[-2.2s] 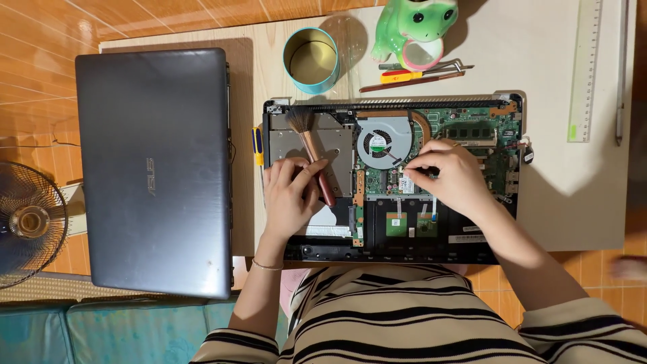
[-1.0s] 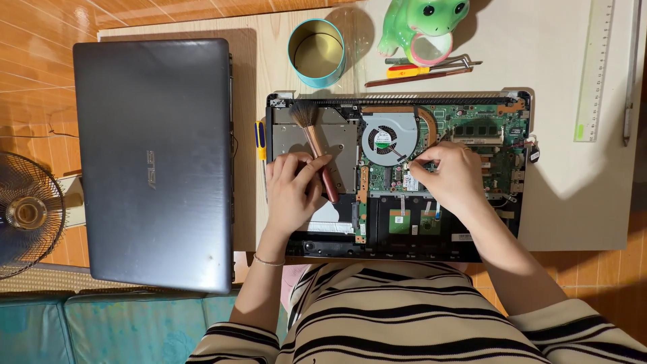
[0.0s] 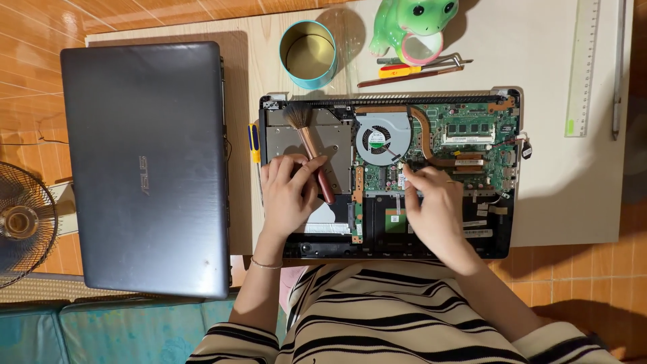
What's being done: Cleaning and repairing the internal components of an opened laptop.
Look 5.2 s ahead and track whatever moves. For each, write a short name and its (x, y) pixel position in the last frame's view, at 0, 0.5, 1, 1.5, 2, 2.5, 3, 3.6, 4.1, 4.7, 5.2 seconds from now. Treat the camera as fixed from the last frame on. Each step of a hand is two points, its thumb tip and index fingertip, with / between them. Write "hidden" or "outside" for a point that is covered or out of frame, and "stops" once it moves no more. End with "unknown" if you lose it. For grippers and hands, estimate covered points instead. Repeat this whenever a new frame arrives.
makeup brush with dark red and copper handle: (313, 153) (313, 151) (314, 152) (313, 153) (314, 153) (313, 152) (313, 152) (314, 152) (315, 153) (314, 155) (328, 179)
left hand: (312, 180)/(322, 158) (312, 180)/(321, 157) (312, 180)/(322, 157) (312, 180)/(322, 159) (312, 181)/(322, 159) (313, 180)/(321, 158) (312, 179)/(322, 158) (313, 180)/(322, 158) (314, 180)/(322, 158) (315, 182)/(323, 159) (333, 189)/(350, 175)
right hand: (408, 182)/(403, 172) (406, 185)/(403, 167) (404, 172)/(404, 162) (407, 167)/(408, 164) (405, 168)/(409, 164) (409, 167)/(413, 164) (408, 169)/(411, 165) (410, 171)/(408, 166) (411, 175)/(408, 165) (403, 184)/(405, 166) (480, 194)/(498, 172)

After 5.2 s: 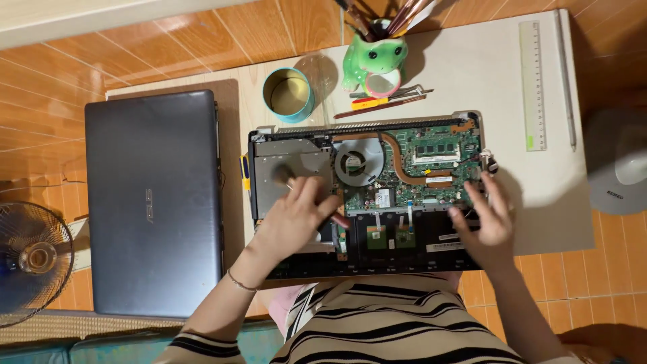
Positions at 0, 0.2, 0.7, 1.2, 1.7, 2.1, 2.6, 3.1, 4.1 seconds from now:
makeup brush with dark red and copper handle: (310, 198) (387, 168) (472, 118) (420, 220) (228, 173) (233, 173) (228, 170) stops
black coin-cell battery with wire: (492, 167) (492, 167) (492, 167) (492, 167) (489, 176) (510, 180) (459, 180) (435, 176) (422, 161)
left hand: (317, 208)/(331, 194) (404, 181)/(398, 164) (491, 120)/(473, 123) (424, 212)/(425, 205) (253, 212)/(251, 195) (260, 210)/(255, 187) (405, 208)/(413, 202) (430, 183)/(437, 169) (421, 158)/(414, 158)
right hand: (454, 206)/(468, 184) (449, 210)/(463, 186) (450, 212)/(462, 187) (451, 214)/(461, 191) (486, 179)/(490, 160) (488, 176)/(490, 166) (463, 184)/(461, 165) (446, 186)/(444, 178) (429, 168)/(430, 155)

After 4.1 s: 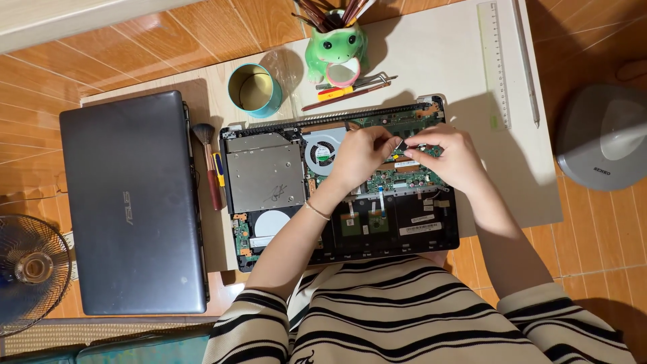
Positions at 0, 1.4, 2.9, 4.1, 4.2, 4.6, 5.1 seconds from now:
black coin-cell battery with wire: (399, 146) (402, 155) (404, 156) (422, 139) (430, 133) (423, 137) (405, 146)
left hand: (398, 142)/(393, 143) (393, 160)/(395, 151) (395, 164)/(397, 158) (331, 220)/(331, 213) (339, 221)/(336, 216) (371, 181)/(372, 173) (399, 138)/(400, 142)
right hand: (408, 152)/(408, 139) (407, 162)/(411, 152) (406, 166)/(411, 152) (432, 146)/(430, 135) (439, 140)/(435, 130) (437, 141)/(438, 128) (430, 153)/(429, 144)

